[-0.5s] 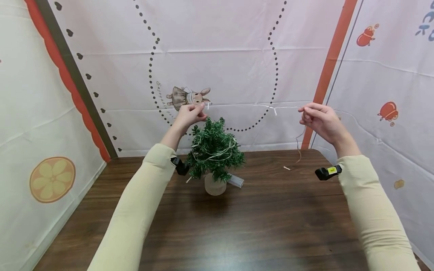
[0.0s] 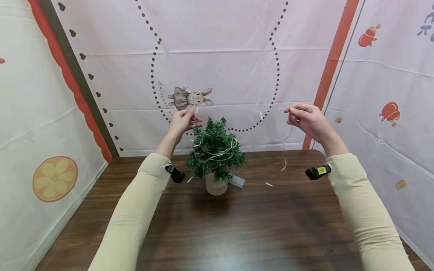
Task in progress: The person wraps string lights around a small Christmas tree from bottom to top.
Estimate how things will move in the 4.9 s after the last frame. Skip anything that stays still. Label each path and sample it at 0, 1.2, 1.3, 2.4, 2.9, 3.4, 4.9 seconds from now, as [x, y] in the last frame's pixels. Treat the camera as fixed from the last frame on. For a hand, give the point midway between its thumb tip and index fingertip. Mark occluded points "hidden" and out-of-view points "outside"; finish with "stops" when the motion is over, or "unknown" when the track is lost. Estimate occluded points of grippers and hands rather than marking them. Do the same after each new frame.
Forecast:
white string lights: [220, 147] [220, 149] [219, 149] [222, 148] [222, 148] [222, 149] [232, 153]
left hand: [193, 113] [176, 126] [175, 128] [176, 138] [175, 143] [188, 148] [240, 120]
right hand: [286, 111] [278, 112] [277, 115] [277, 136] [284, 143] [295, 137] [296, 128]

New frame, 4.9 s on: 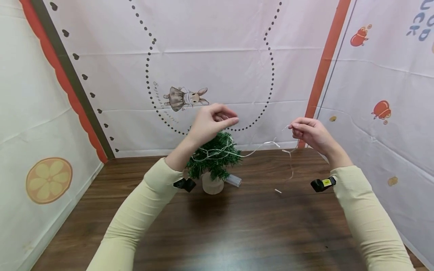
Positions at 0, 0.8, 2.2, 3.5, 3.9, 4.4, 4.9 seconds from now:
white string lights: [227, 152] [245, 159] [226, 147] [220, 144] [217, 146] stops
left hand: [235, 119] [274, 133] [233, 105] [203, 107] [192, 115] [189, 120] [184, 125]
right hand: [290, 127] [283, 128] [284, 122] [273, 120] [260, 116] [251, 110] [248, 118]

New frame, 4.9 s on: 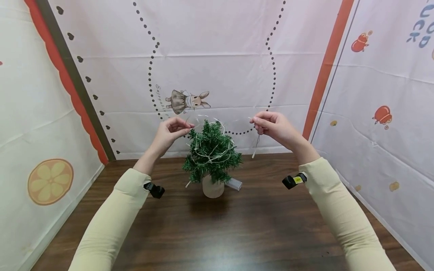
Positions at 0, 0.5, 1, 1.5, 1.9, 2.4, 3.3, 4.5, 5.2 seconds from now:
left hand: [186, 127] [185, 141] [188, 148] [192, 145] [217, 129] [247, 134] [239, 127] [214, 116] [203, 118]
right hand: [250, 121] [252, 135] [264, 148] [272, 145] [269, 141] [262, 136] [261, 134] [241, 123] [233, 123]

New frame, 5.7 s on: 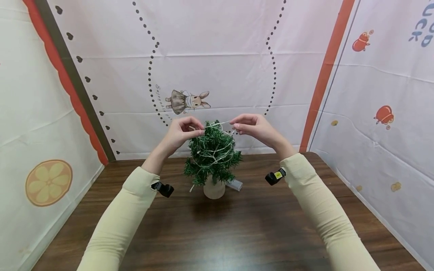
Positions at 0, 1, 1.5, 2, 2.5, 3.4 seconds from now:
left hand: [200, 130] [190, 133] stops

